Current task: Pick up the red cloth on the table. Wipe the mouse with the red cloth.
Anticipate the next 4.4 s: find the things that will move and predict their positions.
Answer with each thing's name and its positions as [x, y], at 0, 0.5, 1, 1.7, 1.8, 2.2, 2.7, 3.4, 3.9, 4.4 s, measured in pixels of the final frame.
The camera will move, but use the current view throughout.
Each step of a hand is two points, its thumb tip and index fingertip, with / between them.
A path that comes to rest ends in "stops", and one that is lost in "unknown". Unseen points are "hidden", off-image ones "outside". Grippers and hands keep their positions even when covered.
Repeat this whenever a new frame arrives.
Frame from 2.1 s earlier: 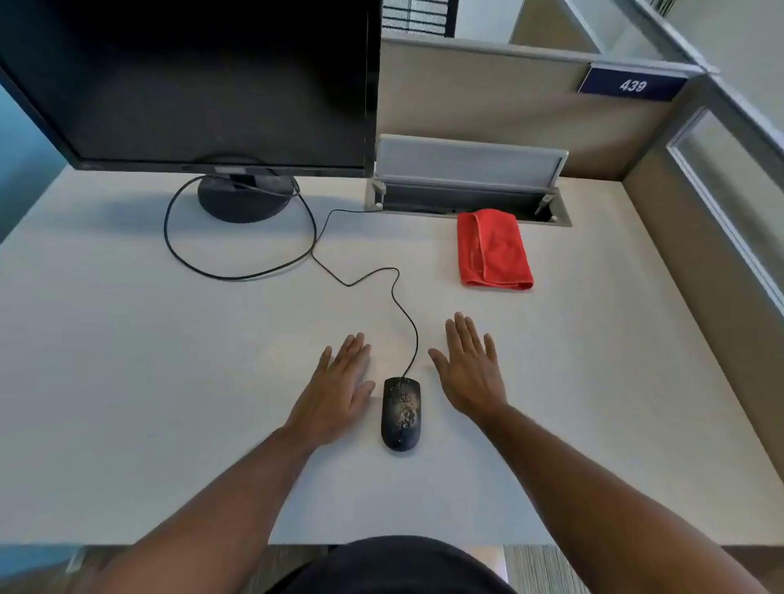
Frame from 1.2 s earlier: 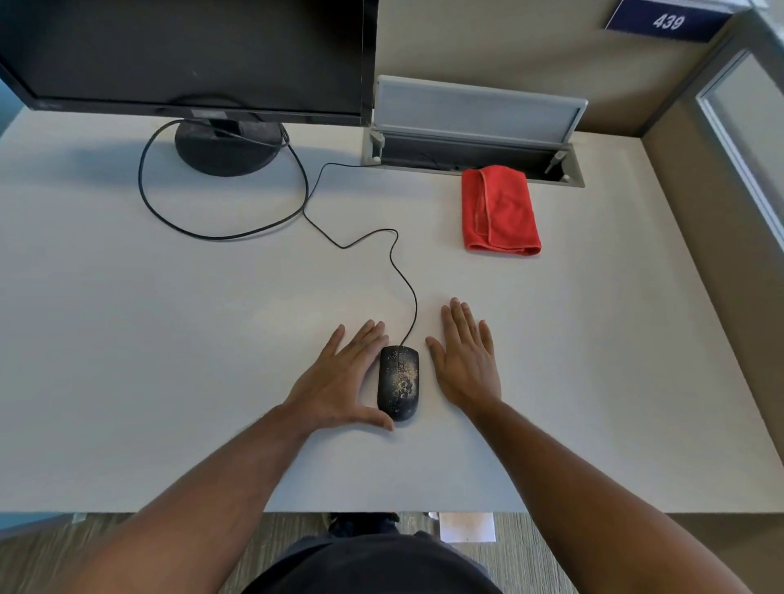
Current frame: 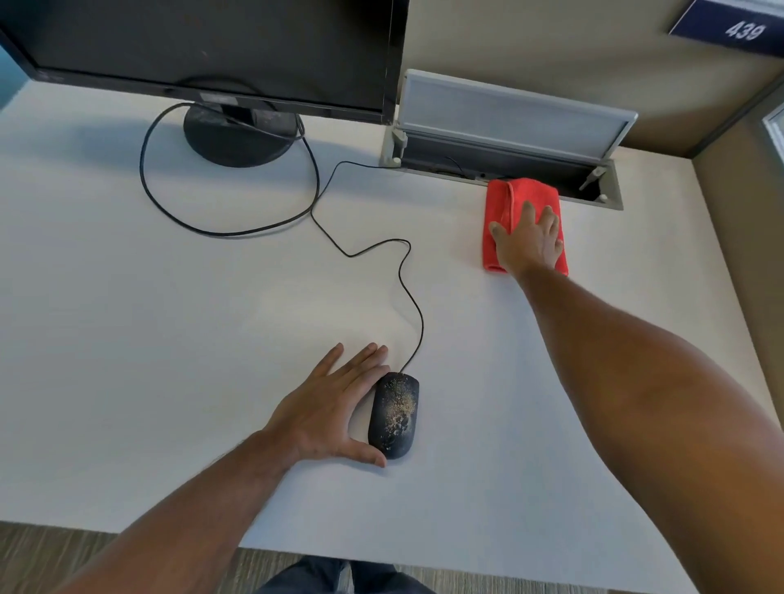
red cloth: [523, 223] [509, 240] [504, 340] [463, 386] [444, 394] [383, 416] [394, 403] [398, 403] [441, 381] [459, 380]
right hand: [493, 223]/[530, 203] [508, 246]/[526, 214] [525, 356]/[510, 338] [463, 379]/[453, 344] [443, 379]/[426, 352] [394, 415]/[384, 411] [404, 393]/[383, 388] [405, 390]/[384, 381] [435, 360]/[427, 346] [451, 358]/[448, 351]

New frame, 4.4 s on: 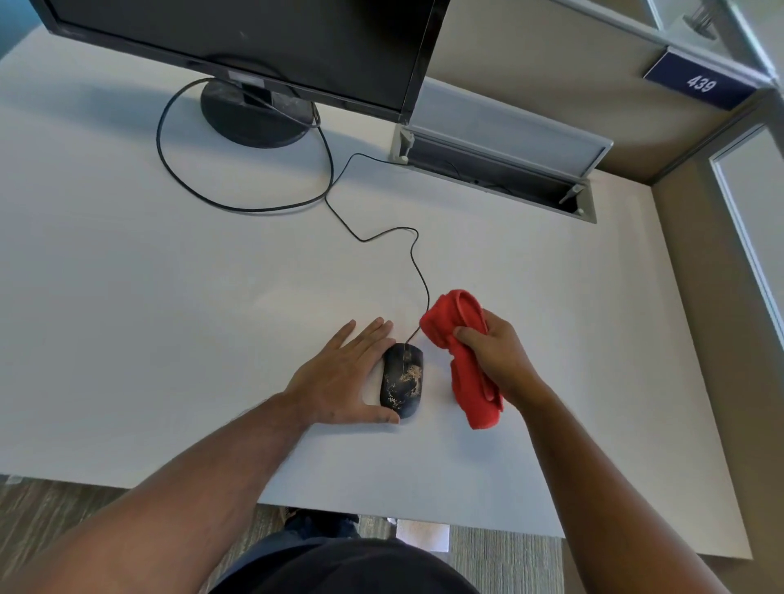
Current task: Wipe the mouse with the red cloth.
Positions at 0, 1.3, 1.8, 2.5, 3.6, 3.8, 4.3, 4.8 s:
red cloth: [466, 355] [443, 383] [447, 385] [457, 385] [460, 375] [451, 388] [448, 373] [453, 377]
right hand: [459, 336]/[455, 331] [419, 370]/[425, 366] [440, 366]/[415, 358] [443, 360]/[427, 350] [457, 355]/[437, 342] [449, 370]/[414, 350] [447, 355]/[418, 335] [445, 354]/[433, 344]

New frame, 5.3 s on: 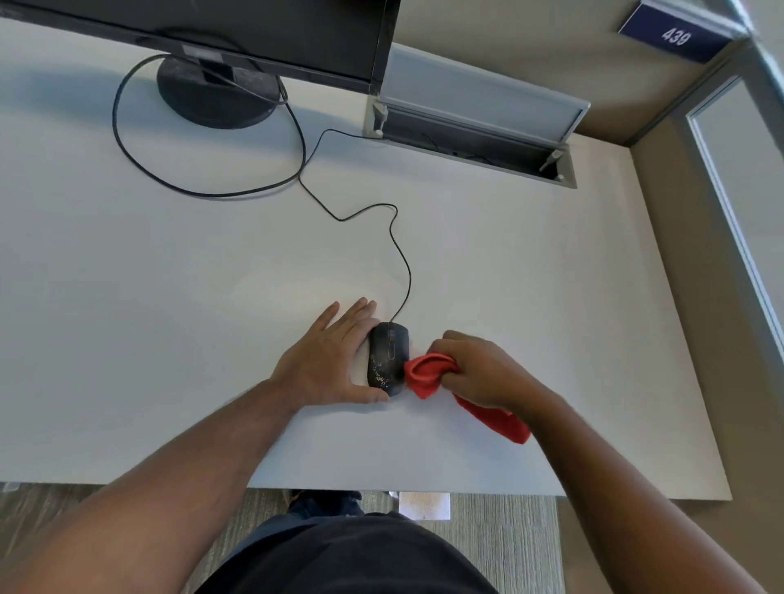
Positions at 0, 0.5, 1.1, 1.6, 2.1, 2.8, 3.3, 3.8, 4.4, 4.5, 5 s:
red cloth: [456, 389] [429, 387] [400, 360] [408, 365] [400, 388] [412, 405] [421, 409] [413, 411] [397, 383] [398, 388] [427, 427]
right hand: [447, 375]/[432, 370] [420, 367]/[406, 345] [405, 370]/[400, 338] [399, 382]/[383, 360] [398, 374]/[371, 356] [395, 387]/[397, 380] [399, 388]/[409, 381] [402, 398]/[388, 374] [402, 402]/[387, 373] [396, 409]/[382, 379] [429, 409]/[408, 404]

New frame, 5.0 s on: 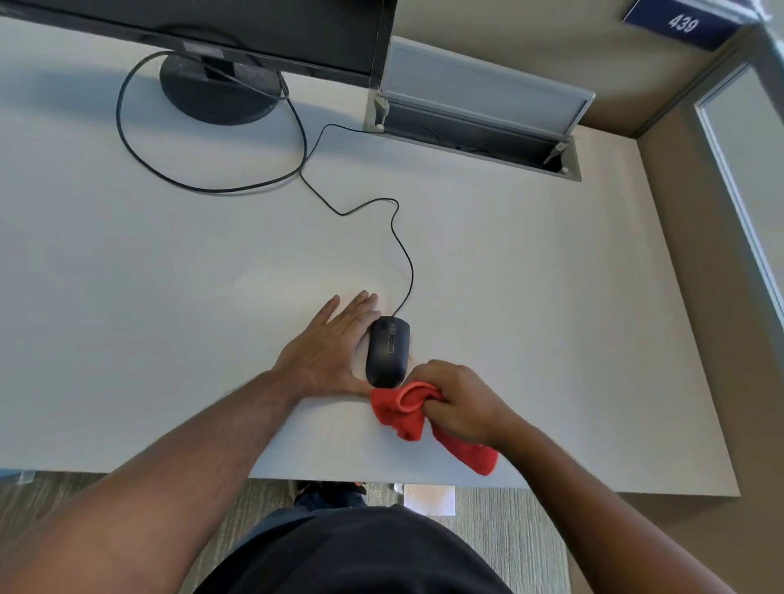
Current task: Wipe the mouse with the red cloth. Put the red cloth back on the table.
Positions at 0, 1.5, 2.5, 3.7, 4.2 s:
red cloth: [426, 419] [426, 410] [432, 327] [436, 339] [419, 368]
right hand: [429, 401]/[408, 396] [431, 392]/[406, 387] [428, 322]/[417, 306] [437, 318]/[427, 319] [428, 354]/[398, 350]

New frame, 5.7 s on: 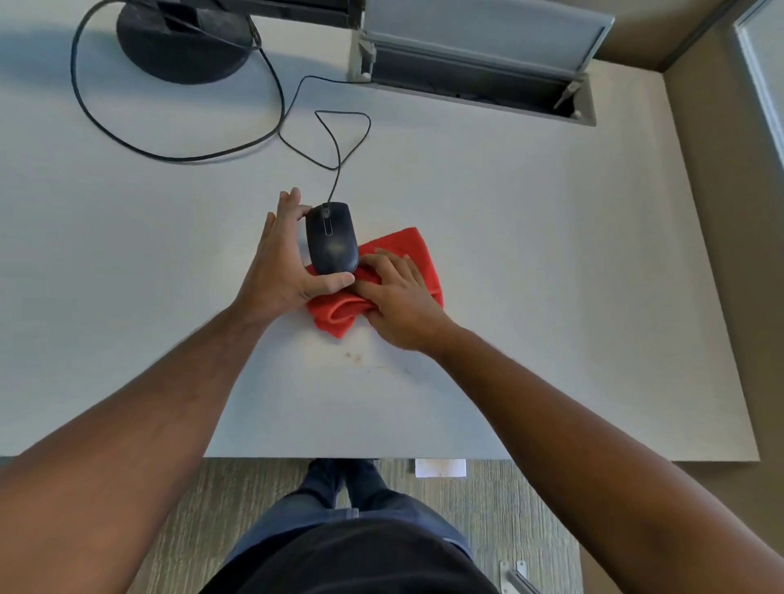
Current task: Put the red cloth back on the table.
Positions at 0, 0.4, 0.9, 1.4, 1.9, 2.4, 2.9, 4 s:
red cloth: [375, 279] [426, 373] [535, 483] [515, 298] [500, 275] [518, 200] [523, 124] [494, 139]
black wired mouse: [332, 239] [370, 247] [389, 259] [371, 272] [374, 297] stops
left hand: [356, 278]/[302, 200] [394, 284]/[339, 203] [408, 301]/[367, 219] [387, 318]/[357, 233] [386, 338]/[365, 251] stops
right hand: [363, 307]/[344, 287] [431, 379]/[407, 385] [567, 474]/[533, 470] [538, 294]/[513, 277] [527, 260]/[503, 259] [529, 188]/[521, 188] [533, 117]/[549, 109] [458, 137]/[486, 117]

